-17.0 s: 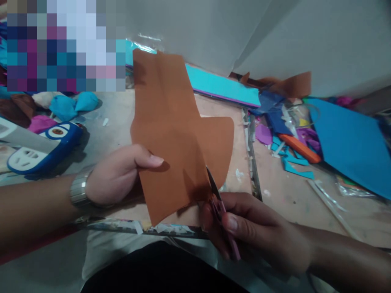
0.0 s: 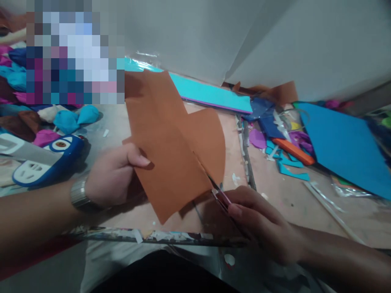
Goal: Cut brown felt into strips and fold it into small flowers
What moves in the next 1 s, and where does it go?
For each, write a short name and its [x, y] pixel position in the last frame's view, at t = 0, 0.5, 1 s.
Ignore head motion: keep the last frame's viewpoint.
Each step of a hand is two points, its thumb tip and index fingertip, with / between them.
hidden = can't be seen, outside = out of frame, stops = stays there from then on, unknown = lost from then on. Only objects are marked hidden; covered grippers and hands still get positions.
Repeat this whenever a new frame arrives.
pink thread snips: [227, 203] [266, 212] [215, 195]
right hand: [225, 205]/[238, 232] [281, 224]/[273, 246] [216, 197]/[228, 223]

